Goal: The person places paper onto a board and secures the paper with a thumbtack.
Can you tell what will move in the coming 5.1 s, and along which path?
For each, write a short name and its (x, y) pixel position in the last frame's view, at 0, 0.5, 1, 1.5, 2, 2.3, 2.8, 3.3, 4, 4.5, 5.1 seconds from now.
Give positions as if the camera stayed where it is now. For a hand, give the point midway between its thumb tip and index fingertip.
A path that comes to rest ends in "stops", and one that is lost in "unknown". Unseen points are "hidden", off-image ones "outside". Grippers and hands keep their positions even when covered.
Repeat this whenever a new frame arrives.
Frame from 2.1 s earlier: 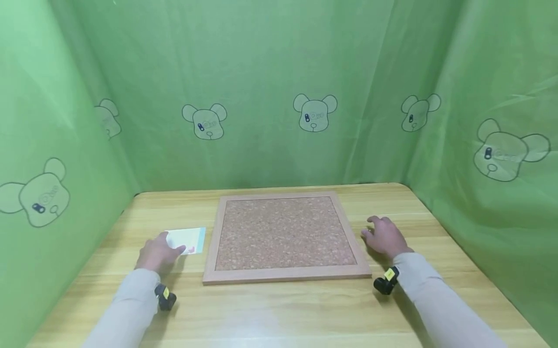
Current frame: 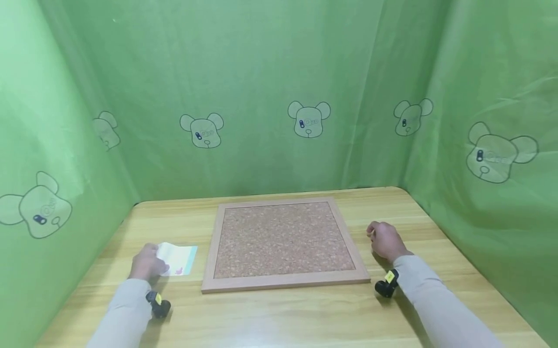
white note paper with blue edge: (176, 260) (175, 259) (175, 250) (179, 246) (183, 242) (187, 240) (193, 240) (200, 239) (210, 238) (217, 237) (225, 237)
small pink thumbtack: hidden hidden (373, 235) (371, 235) (370, 230) (368, 229) (362, 229) (359, 229) (353, 228) (347, 227) (341, 227)
left hand: (178, 259) (173, 258) (172, 252) (177, 247) (183, 243) (187, 241) (193, 240) (199, 238) (209, 237) (216, 236) (226, 236)
right hand: (383, 235) (384, 234) (384, 233) (382, 234) (381, 233) (379, 232) (374, 231) (369, 231) (363, 230) (358, 229) (351, 228)

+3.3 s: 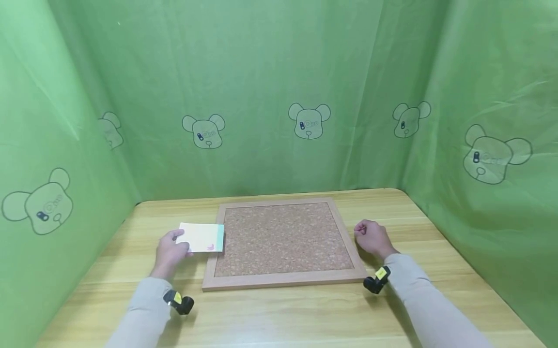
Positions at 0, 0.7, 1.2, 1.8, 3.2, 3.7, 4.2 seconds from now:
white note paper with blue edge: (201, 238) (211, 237) (218, 236) (225, 236) (248, 237) (257, 237) (267, 238)
small pink thumbtack: (357, 229) (352, 228) (346, 227) (340, 226) (323, 226) (317, 226) (311, 226)
left hand: (200, 237) (210, 236) (217, 235) (226, 235) (248, 236) (257, 237) (267, 237)
right hand: (368, 231) (362, 230) (357, 229) (350, 228) (334, 229) (329, 228) (322, 229)

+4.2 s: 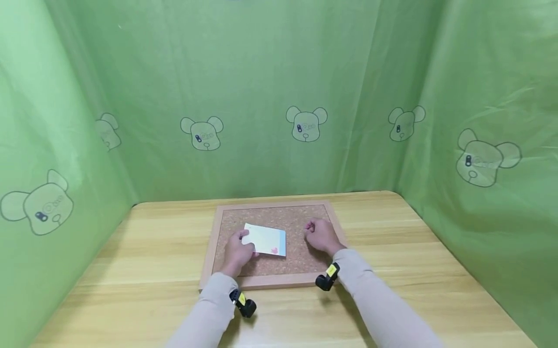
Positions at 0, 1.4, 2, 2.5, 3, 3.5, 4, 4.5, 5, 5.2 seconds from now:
white note paper with blue edge: (264, 240) (277, 241) stops
small pink thumbtack: (308, 227) (291, 229) (290, 231) (288, 230) (284, 227) (281, 224) (280, 225) hidden hidden hidden
left hand: (264, 239) (279, 242) stops
right hand: (319, 230) (302, 233) (302, 235) (301, 235) (294, 232) stops

